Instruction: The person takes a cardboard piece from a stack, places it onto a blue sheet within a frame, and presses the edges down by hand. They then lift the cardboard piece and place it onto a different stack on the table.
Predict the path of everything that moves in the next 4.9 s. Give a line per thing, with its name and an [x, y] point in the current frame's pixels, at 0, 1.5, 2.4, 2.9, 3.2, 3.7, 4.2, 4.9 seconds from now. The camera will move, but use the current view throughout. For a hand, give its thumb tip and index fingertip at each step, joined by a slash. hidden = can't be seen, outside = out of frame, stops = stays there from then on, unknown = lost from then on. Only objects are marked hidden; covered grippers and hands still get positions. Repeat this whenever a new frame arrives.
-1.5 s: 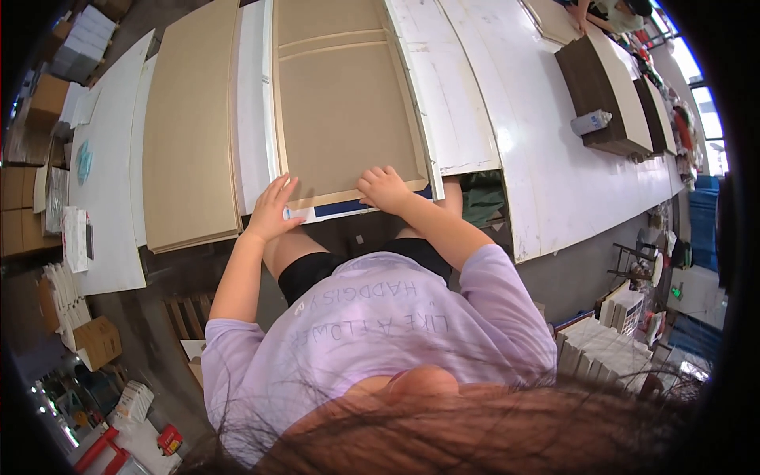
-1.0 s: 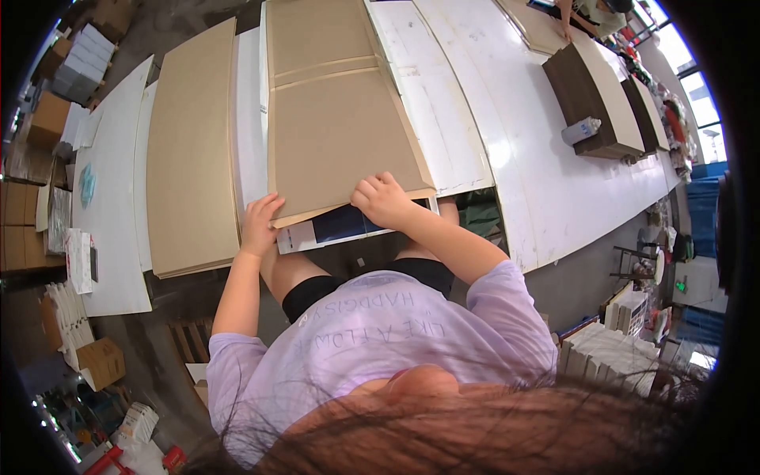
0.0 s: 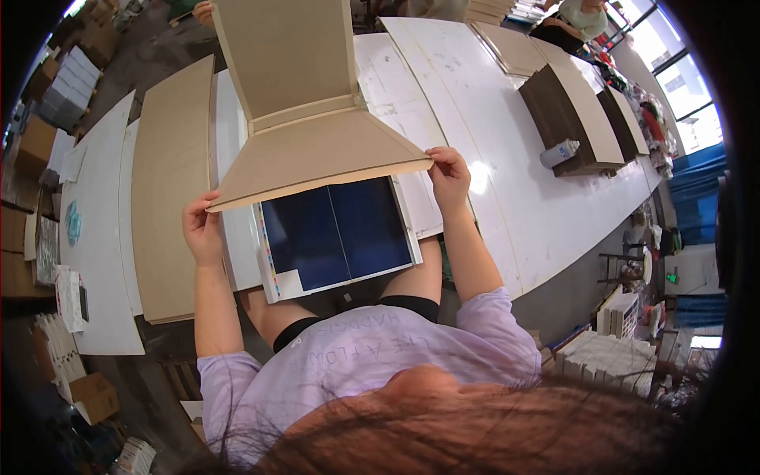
creased brown cardboard panel: [304, 115] [273, 108] [276, 96] [292, 94] [299, 89] [298, 102] [293, 132] [294, 133]
left hand: [214, 208]/[208, 204] [195, 138]/[192, 142] [231, 117]/[225, 109] [293, 95]/[287, 90] [287, 97]/[275, 94] [289, 113]/[277, 112] [245, 176]/[238, 173] [307, 244]/[304, 222]
right hand: [426, 165]/[432, 158] [277, 135]/[255, 122] [265, 106]/[251, 94] [305, 91]/[303, 80] [376, 74]/[365, 57] [399, 100]/[397, 86] [328, 155]/[330, 147] [403, 214]/[403, 198]

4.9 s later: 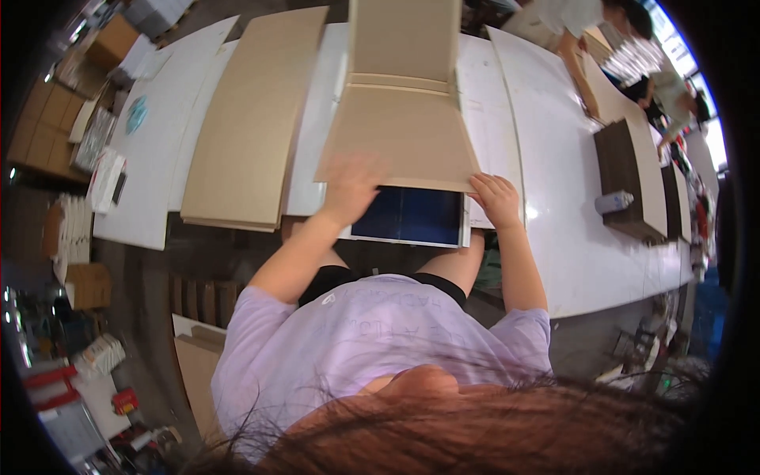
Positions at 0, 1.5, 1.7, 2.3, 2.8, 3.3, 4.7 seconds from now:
creased brown cardboard panel: [399, 88] [394, 85] [397, 87] [401, 85] [399, 86] [386, 26] [256, 117]
left hand: [376, 188]/[381, 166] [388, 185]/[398, 175] [385, 188]/[394, 177] [381, 190]/[391, 180] [379, 191]/[389, 180] [331, 150]/[332, 138] [302, 171]/[302, 146]
right hand: [469, 193]/[475, 178] [486, 212]/[511, 204] stops

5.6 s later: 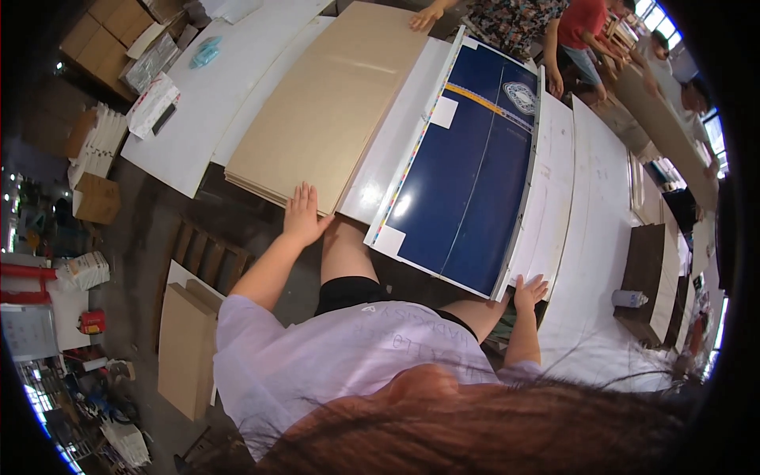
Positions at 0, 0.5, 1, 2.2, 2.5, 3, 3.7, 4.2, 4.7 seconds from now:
creased brown cardboard panel: hidden [581, 169] [581, 157] [482, 126] [484, 128] [494, 140] [491, 132] stops
left hand: [329, 216]/[312, 186] [448, 287]/[464, 275] [470, 280]/[476, 275] [397, 229]/[395, 209] [392, 234]/[390, 201] [397, 224]/[389, 219] [394, 209]/[389, 183] [403, 211]/[396, 183] [394, 206]/[388, 177]
right hand: [519, 278]/[542, 276] [559, 277]/[545, 259] [546, 243]/[546, 244] [510, 261]/[511, 255] [503, 269]/[514, 250] [492, 278]/[492, 272] [502, 254]/[517, 240] [495, 254]/[512, 238] [482, 248]/[501, 234]

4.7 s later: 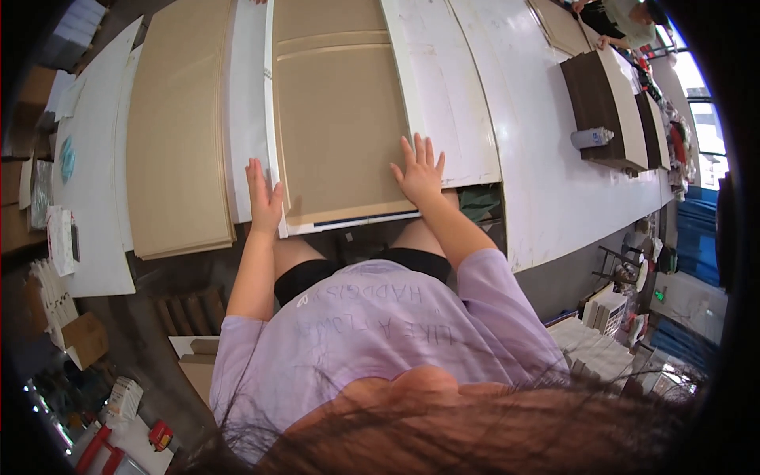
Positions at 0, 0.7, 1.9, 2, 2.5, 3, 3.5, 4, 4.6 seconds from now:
creased brown cardboard panel: [332, 47] [341, 52] [346, 42] [345, 41] [329, 43] [320, 46] [327, 10] [320, 1] [332, 1]
left hand: [279, 184]/[256, 161] [259, 194]/[265, 176] [227, 141]/[223, 136] [224, 132]/[219, 126] [228, 121]/[215, 121] [218, 105]/[211, 108] [204, 33]/[204, 33] [219, 19]/[205, 15] [269, 13]/[244, 15]
right hand: [397, 166]/[409, 140] [392, 193]/[387, 178] [478, 120]/[486, 117] [478, 115]/[488, 111] [491, 112]/[493, 111] [491, 81]/[493, 83] [318, 12]/outside [295, 7]/[315, 0] [377, 2]/outside

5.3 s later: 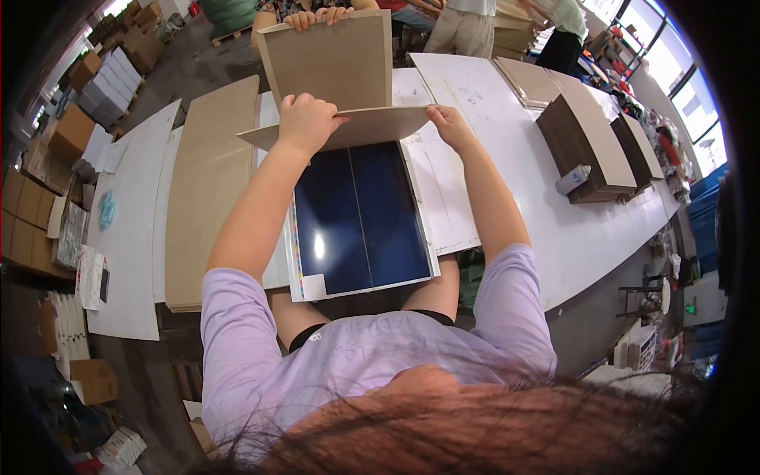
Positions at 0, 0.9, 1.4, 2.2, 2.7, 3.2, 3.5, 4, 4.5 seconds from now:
creased brown cardboard panel: [342, 115] [342, 146] [341, 146] [336, 147] [337, 150] [331, 154] [331, 153] [337, 149] [236, 136]
left hand: [342, 121]/[328, 120] [288, 258]/[292, 236] [347, 264]/[358, 246] [355, 262]/[364, 248] [365, 260]/[373, 245] [368, 254]/[375, 240] [367, 250]/[374, 236] [367, 257]/[375, 245] [239, 243]/[239, 237]
right hand: [421, 114]/[419, 109] [459, 217]/[460, 210] [422, 229]/[418, 245] [430, 228]/[422, 226] [436, 241]/[430, 245] [415, 254]/[409, 248] [411, 258]/[407, 253] [409, 262]/[406, 255] [406, 263]/[403, 257]

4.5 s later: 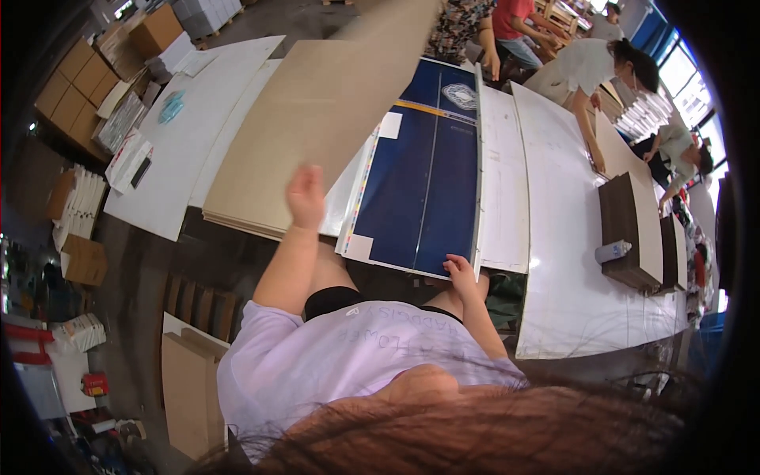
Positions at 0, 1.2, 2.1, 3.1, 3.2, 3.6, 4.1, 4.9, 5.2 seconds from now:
creased brown cardboard panel: [344, 83] [291, 159] [286, 152] [284, 141] [285, 133] stops
left hand: [317, 173]/[319, 168] [286, 224]/[273, 209] [313, 225]/[303, 205] [300, 232]/[284, 214] [294, 240]/[273, 224] [338, 285]/[328, 265] [340, 282]/[332, 263] [340, 282]/[333, 263] [334, 266]/[318, 249]
right hand: [448, 262]/[446, 256] [322, 201]/[327, 177] [417, 273]/[414, 246] [493, 248]/[499, 236] [498, 250]/[504, 239] [483, 257]/[501, 245] stops

